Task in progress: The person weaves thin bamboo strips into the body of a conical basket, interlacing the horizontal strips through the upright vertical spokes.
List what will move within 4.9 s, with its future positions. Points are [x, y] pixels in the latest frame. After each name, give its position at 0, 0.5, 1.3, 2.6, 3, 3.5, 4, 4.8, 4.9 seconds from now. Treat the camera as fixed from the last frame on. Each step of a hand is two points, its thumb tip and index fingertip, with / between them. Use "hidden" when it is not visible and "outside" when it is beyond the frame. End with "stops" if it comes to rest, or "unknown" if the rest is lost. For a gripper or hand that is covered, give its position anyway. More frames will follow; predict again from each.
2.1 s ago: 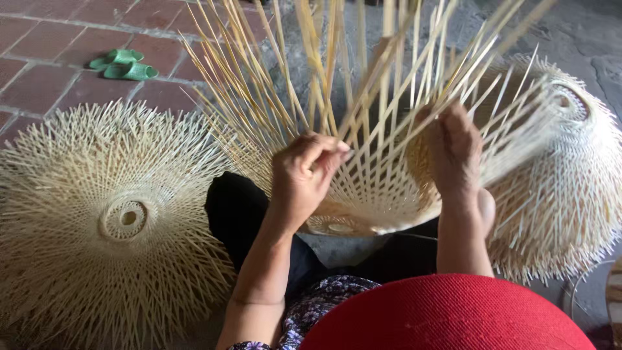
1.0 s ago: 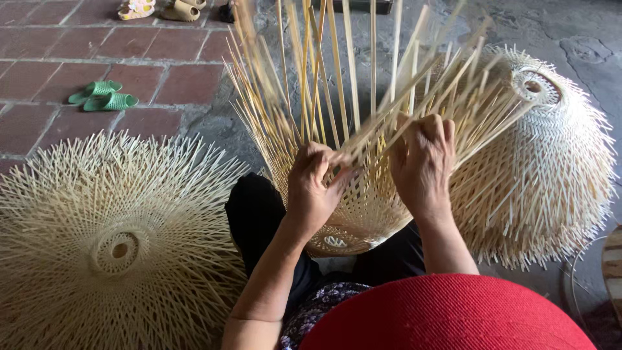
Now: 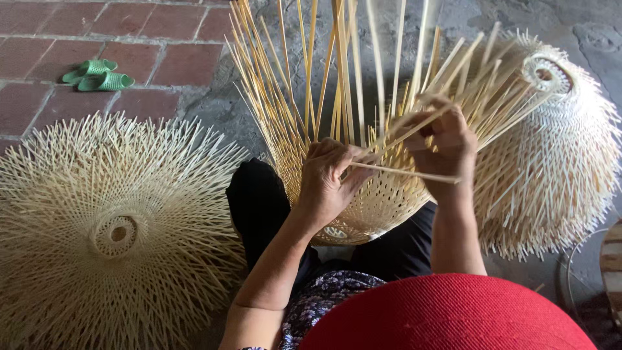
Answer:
partly woven bamboo basket with long spokes: [374, 177] [376, 176] [397, 179] [372, 170] [373, 174] [368, 174] [369, 174] [376, 176] [377, 175]
left hand: [373, 170]/[364, 160] [357, 166]/[356, 158] [364, 166]/[359, 149] [365, 161]/[343, 138] [366, 159]/[343, 125] [369, 166]/[354, 146] [367, 161]/[353, 149] [369, 164]/[361, 145] [369, 164]/[362, 146]
right hand: [423, 121]/[421, 112] [386, 135]/[393, 123] [396, 134]/[402, 123] [415, 105]/[429, 83] [407, 107]/[426, 91] [397, 125]/[400, 120] [407, 143]/[412, 137] [421, 120]/[421, 116] [410, 125]/[412, 120]

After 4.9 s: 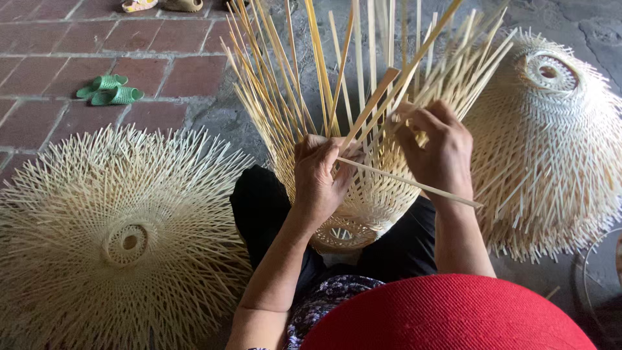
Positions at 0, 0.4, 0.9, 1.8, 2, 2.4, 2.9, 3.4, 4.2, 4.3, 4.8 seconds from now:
partly woven bamboo basket with long spokes: [372, 175] [370, 174] [377, 173] [371, 172] [367, 177] [360, 179] [358, 177] [348, 173] [361, 175] stops
left hand: [363, 165]/[355, 147] [357, 162]/[350, 141] [375, 138]/[374, 110] [362, 132]/[351, 103] [355, 158]/[352, 145] [357, 161]/[354, 157] [354, 158]/[349, 149] [313, 134]/[308, 135] [339, 148]/[333, 132] [337, 148]/[333, 131] [353, 144]/[340, 128]
right hand: [403, 123]/[404, 118] [413, 127]/[416, 127] [400, 114]/[405, 113] [405, 123]/[411, 115] [387, 126]/[392, 121] [363, 133]/[366, 116] [377, 125]/[383, 115] [384, 108]/[395, 117] [409, 100]/[406, 113] [408, 101]/[405, 113] [405, 111]/[411, 110]

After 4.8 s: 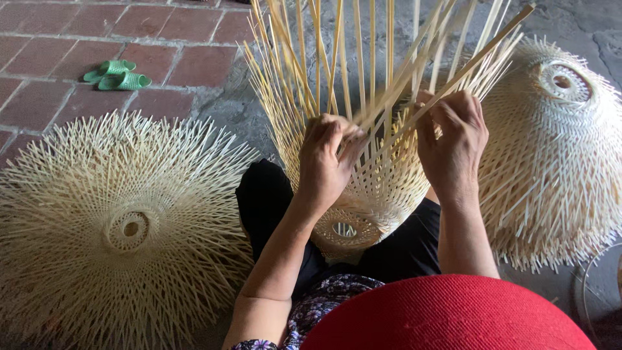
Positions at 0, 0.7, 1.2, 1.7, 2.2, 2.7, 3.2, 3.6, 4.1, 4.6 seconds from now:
partly woven bamboo basket with long spokes: [374, 170] [384, 170] [381, 169] [379, 171] [376, 173] [377, 177] [378, 169] [382, 169] [387, 130] [381, 172]
left hand: [367, 137]/[356, 120] [381, 150]/[377, 138] [384, 153]/[371, 129] [383, 156]/[380, 137] [367, 155]/[380, 145] [382, 153]/[384, 151] [382, 139]/[375, 125] [378, 126]/[365, 117] [392, 92]/[389, 86] [377, 159]/[378, 148]
right hand: [423, 106]/[430, 105] [406, 116]/[404, 107] [405, 117]/[401, 110] [419, 125]/[419, 126] [397, 99]/[406, 92] [385, 119]/[392, 110] [406, 107]/[410, 109] [394, 102]/[399, 101] [416, 61]/[424, 74] [403, 125]/[411, 126]

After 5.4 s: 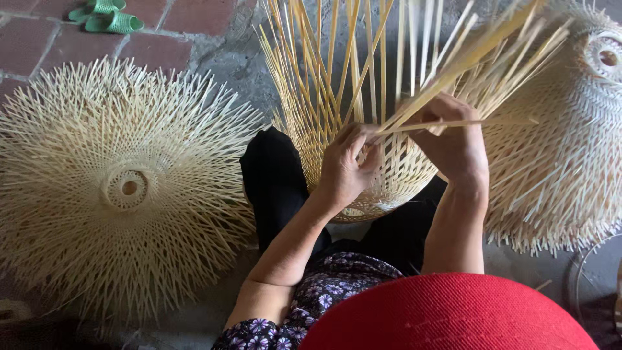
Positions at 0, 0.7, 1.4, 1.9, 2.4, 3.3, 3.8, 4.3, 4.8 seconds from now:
left hand: [380, 145]/[382, 134] [381, 138]/[375, 130] [373, 137]/[356, 121] [378, 145]/[371, 135] [370, 141]/[366, 132] [370, 144]/[368, 137] [369, 139]/[362, 127] [363, 141]/[361, 131] [356, 136]/[350, 135]
right hand: [401, 118]/[411, 113] [403, 105]/[408, 96] [413, 94]/[424, 92] [394, 111]/[399, 114] [395, 96]/[408, 72] [381, 111]/[383, 101] [395, 102]/[400, 93] [386, 96]/[402, 84] [364, 114]/[367, 106]

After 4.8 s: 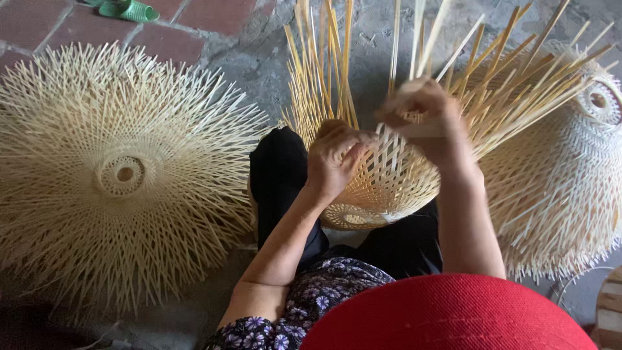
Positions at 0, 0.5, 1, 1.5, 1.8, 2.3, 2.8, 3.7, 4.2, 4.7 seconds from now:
partly woven bamboo basket with long spokes: [387, 163] [376, 158] [386, 155] [391, 160] [395, 163] [393, 163] [393, 164] [389, 164] [472, 168] [387, 124]
left hand: [370, 139]/[364, 138] [343, 114]/[336, 99] [357, 130]/[348, 129] [380, 139]/[371, 129] [395, 151]/[378, 132] [395, 156]/[389, 147] [395, 151]/[389, 142] [388, 150]/[391, 144] [444, 137]/[456, 121] [394, 134]/[400, 109]
right hand: [383, 117]/[387, 110] [396, 95]/[406, 97] [441, 90]/[447, 105] [442, 106]/[447, 94] [442, 101]/[442, 101] [427, 125]/[431, 111] [427, 129]/[429, 124] [429, 94]/[436, 97] [490, 139]/[487, 136] [430, 121]/[436, 120]

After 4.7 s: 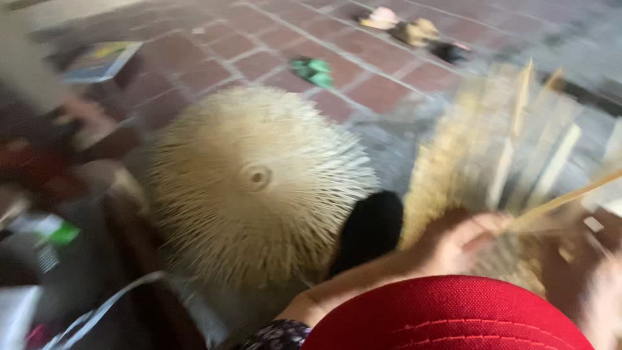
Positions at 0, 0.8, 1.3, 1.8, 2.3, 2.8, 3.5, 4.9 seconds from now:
partly woven bamboo basket with long spokes: [496, 224] [491, 256] [483, 263] [470, 259] [482, 255] [489, 263] [485, 256] [493, 260]
left hand: [499, 233]/[513, 213] [481, 228]/[479, 216] [487, 249]/[488, 230] [470, 242]/[477, 229] [473, 243]/[474, 227] [487, 246]/[496, 234] [492, 244]/[489, 239] [503, 242]/[502, 220]
right hand: [547, 245]/[555, 246] [570, 234]/[571, 223] [551, 228]/[553, 238] [531, 231]/[536, 219] [511, 241]/[524, 221] [543, 228]/[569, 223] [540, 231]/[540, 223] [613, 240]/[601, 236]

